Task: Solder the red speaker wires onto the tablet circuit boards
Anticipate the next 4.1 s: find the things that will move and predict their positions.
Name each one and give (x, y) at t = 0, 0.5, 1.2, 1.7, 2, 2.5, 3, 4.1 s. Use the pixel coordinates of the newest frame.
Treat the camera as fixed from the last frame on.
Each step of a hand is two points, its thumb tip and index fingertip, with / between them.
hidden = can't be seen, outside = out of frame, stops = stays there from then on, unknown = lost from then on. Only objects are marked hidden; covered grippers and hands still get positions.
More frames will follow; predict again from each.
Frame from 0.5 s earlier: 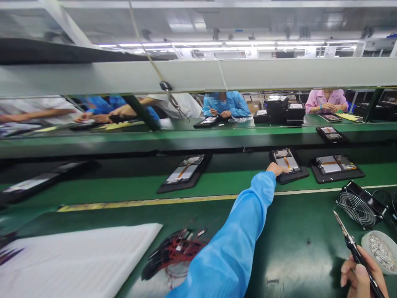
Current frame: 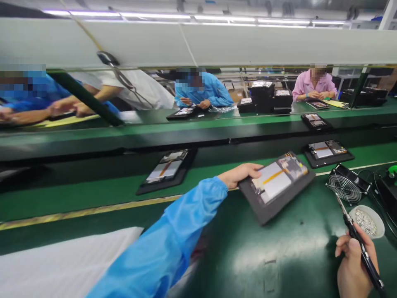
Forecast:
soldering iron: (352, 228) (342, 225) (342, 231) (342, 232) (340, 230) (316, 243) (320, 243) (342, 273)
open tablet on black foam pad: (278, 180) (291, 227) (293, 224) (292, 224) (290, 227) stops
left hand: (273, 174)/(273, 174) (250, 224)/(252, 220) (269, 249)/(272, 248) (280, 245)/(280, 246) (297, 248)/(294, 251) (297, 243)/(298, 251) (296, 240)/(299, 244) (294, 236)/(294, 248)
right hand: (350, 236)/(352, 228) (342, 233)/(344, 225) (338, 233)/(338, 224) (337, 233)/(338, 224) (337, 233)/(338, 224) (306, 249)/(309, 231) (310, 247)/(313, 230) (351, 288)/(350, 281)

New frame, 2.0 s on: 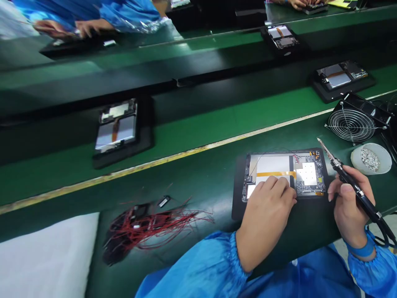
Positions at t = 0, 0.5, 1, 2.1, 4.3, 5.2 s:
soldering iron: (345, 177) (317, 196) (323, 195) (345, 216) (343, 217) hidden
left hand: (294, 196)/(291, 200) (295, 199)/(296, 205) (293, 196)/(297, 199) (289, 189)/(291, 199) (290, 188)/(291, 200) (123, 217)/(142, 211)
right hand: (341, 181)/(341, 171) (306, 202)/(309, 186) (310, 199)/(314, 184) (358, 232)/(353, 221) (355, 235)/(349, 219) unknown

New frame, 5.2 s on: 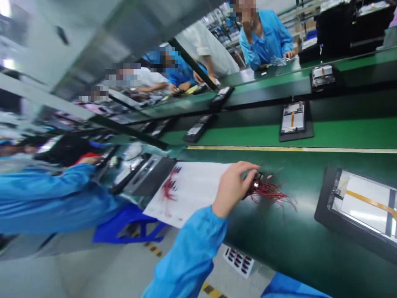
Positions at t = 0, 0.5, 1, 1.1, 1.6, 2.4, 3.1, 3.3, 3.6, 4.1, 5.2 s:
small black speaker with red wires: hidden hidden hidden (335, 178) hidden hidden hidden hidden hidden (329, 183) (319, 182)
left hand: (258, 172)/(263, 174) (277, 169)/(273, 167) (331, 161)/(330, 164) (340, 178)/(341, 183) (360, 211)/(367, 219) (354, 214)/(352, 215) (366, 200)/(366, 206) (369, 201)/(369, 205) (371, 202)/(369, 205) (396, 222)/outside (380, 208)/(382, 218)

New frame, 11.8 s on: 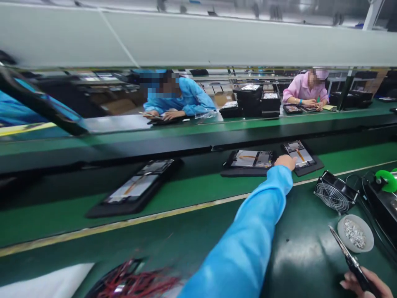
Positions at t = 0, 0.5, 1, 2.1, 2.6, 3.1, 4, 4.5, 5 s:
soldering iron: hidden hidden hidden (308, 277) (306, 272) outside outside outside outside
open tablet on black foam pad: (300, 156) (298, 148) (280, 249) (276, 249) stops
left hand: (296, 161)/(290, 157) (295, 143)/(291, 142) (262, 221)/(269, 212) (276, 272)/(278, 282) (284, 276)/(287, 280) (280, 264)/(282, 274) (279, 264)/(281, 276) (279, 263)/(281, 275) (278, 262)/(279, 278)

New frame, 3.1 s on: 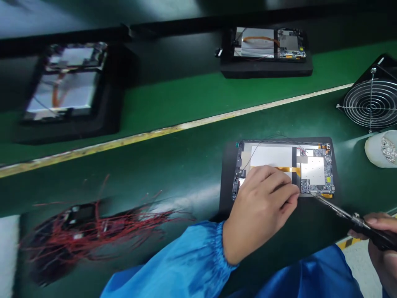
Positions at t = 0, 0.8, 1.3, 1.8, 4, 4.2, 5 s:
soldering iron: (361, 223) (356, 222) (352, 223) (358, 225) hidden hidden (369, 180)
small black speaker with red wires: hidden hidden hidden hidden (67, 214) (65, 207) (123, 190)
left hand: (295, 187)/(298, 195) (294, 187)/(296, 196) (294, 187)/(296, 195) (294, 186)/(294, 197) (88, 211)/(98, 199) (63, 212)/(80, 195) (154, 192)/(169, 185)
right hand: (376, 255)/(371, 224) (370, 249)/(363, 224) (364, 246)/(356, 226) (371, 253)/(367, 227) unknown

